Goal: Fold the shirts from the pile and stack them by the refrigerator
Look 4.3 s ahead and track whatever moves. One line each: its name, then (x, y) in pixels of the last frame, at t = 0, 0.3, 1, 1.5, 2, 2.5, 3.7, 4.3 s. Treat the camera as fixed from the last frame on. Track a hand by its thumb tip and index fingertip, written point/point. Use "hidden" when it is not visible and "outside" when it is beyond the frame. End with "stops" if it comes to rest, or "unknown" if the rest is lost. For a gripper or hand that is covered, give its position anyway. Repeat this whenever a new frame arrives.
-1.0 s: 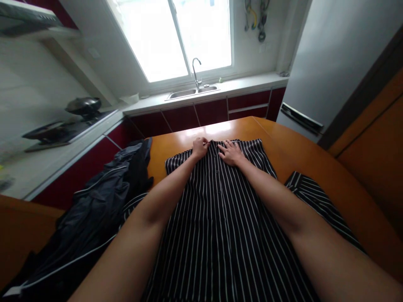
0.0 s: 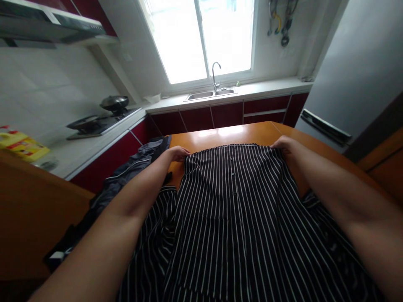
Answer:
black shirt with white stripes: (239, 243) (240, 242) (239, 237) (240, 235) (242, 238) (238, 233) stops
left hand: (194, 155)/(191, 154) (188, 147)/(188, 143) (230, 164)/(233, 155) (209, 159)/(208, 152) (198, 158)/(196, 154) (190, 155)/(184, 155) (189, 156)/(188, 155) (187, 152)/(186, 151)
right hand: (269, 147)/(273, 148) (271, 139)/(270, 135) (233, 161)/(234, 152) (243, 156)/(243, 148) (276, 151)/(277, 144) unknown

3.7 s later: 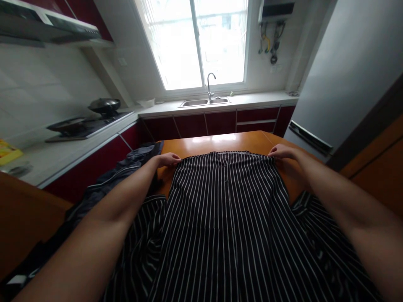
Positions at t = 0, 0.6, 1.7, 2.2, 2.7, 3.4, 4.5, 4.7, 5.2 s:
left hand: (182, 163)/(180, 162) (179, 159)/(178, 159) (236, 167)/(235, 159) (221, 161)/(217, 154) (223, 160)/(221, 154) (221, 154)/(220, 152) (221, 150)/(221, 153) (225, 158)/(226, 154) (231, 164)/(228, 156)

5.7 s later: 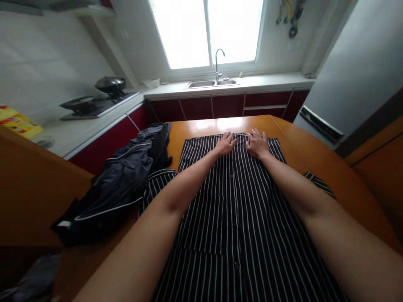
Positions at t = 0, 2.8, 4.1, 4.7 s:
black shirt with white stripes: (235, 215) (236, 219) (235, 225) (231, 218)
left hand: (237, 141)/(234, 134) (151, 212)/(156, 197) outside (205, 206)/(206, 191)
right hand: (247, 141)/(249, 133) (319, 195)/(318, 180) outside (268, 208)/(271, 189)

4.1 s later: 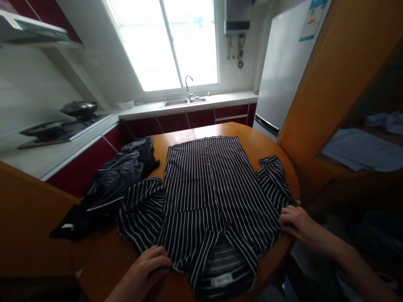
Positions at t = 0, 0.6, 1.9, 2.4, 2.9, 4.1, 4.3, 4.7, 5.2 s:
left hand: (163, 272)/(172, 272) (189, 183)/(189, 176) (191, 184)/(190, 175) (186, 183)/(177, 175) (186, 183)/(182, 176) (186, 182)/(183, 174) (186, 181)/(182, 175) (192, 185)/(190, 175) (217, 216)/(217, 196)
right hand: (284, 226)/(284, 230) (231, 176)/(233, 166) (193, 170)/(193, 162) (173, 174)/(168, 170) (170, 153)/(173, 147) (225, 144)/(227, 139) (223, 162)/(224, 155) (223, 181)/(221, 171) (223, 199)/(218, 187)

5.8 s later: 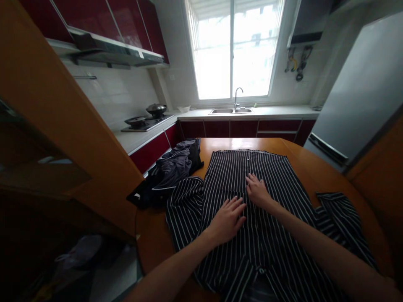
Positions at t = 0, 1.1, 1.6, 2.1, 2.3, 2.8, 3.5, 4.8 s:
left hand: (245, 219)/(247, 205) (177, 182)/(175, 182) (183, 180)/(183, 181) (218, 200)/(221, 196) (214, 203)/(212, 200) (218, 207)/(216, 203) (223, 198)/(225, 196) (226, 200)/(231, 194)
right hand: (248, 186)/(244, 178) (241, 189)/(241, 181) (241, 188)/(242, 181) (242, 187)/(241, 181) (241, 185)/(239, 182) (240, 186)/(236, 185) (231, 187)/(230, 184) (235, 190)/(238, 181)

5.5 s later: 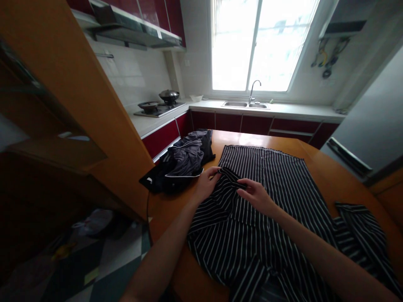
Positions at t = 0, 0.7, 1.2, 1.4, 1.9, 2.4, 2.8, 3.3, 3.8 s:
left hand: (222, 173)/(224, 171) (237, 158)/(241, 158) (218, 173)/(220, 176) (217, 178)/(217, 183) (217, 184)/(214, 187) (216, 185)/(215, 187) (213, 179)/(216, 179) (229, 191)/(224, 178) (221, 248)/(234, 231)
right hand: (237, 190)/(236, 185) (255, 176)/(256, 176) (264, 185)/(257, 182) (267, 183)/(260, 179) (271, 183)/(265, 178) (266, 187)/(264, 184) (267, 188)/(264, 185) (258, 188)/(255, 179) (256, 189)/(253, 182)

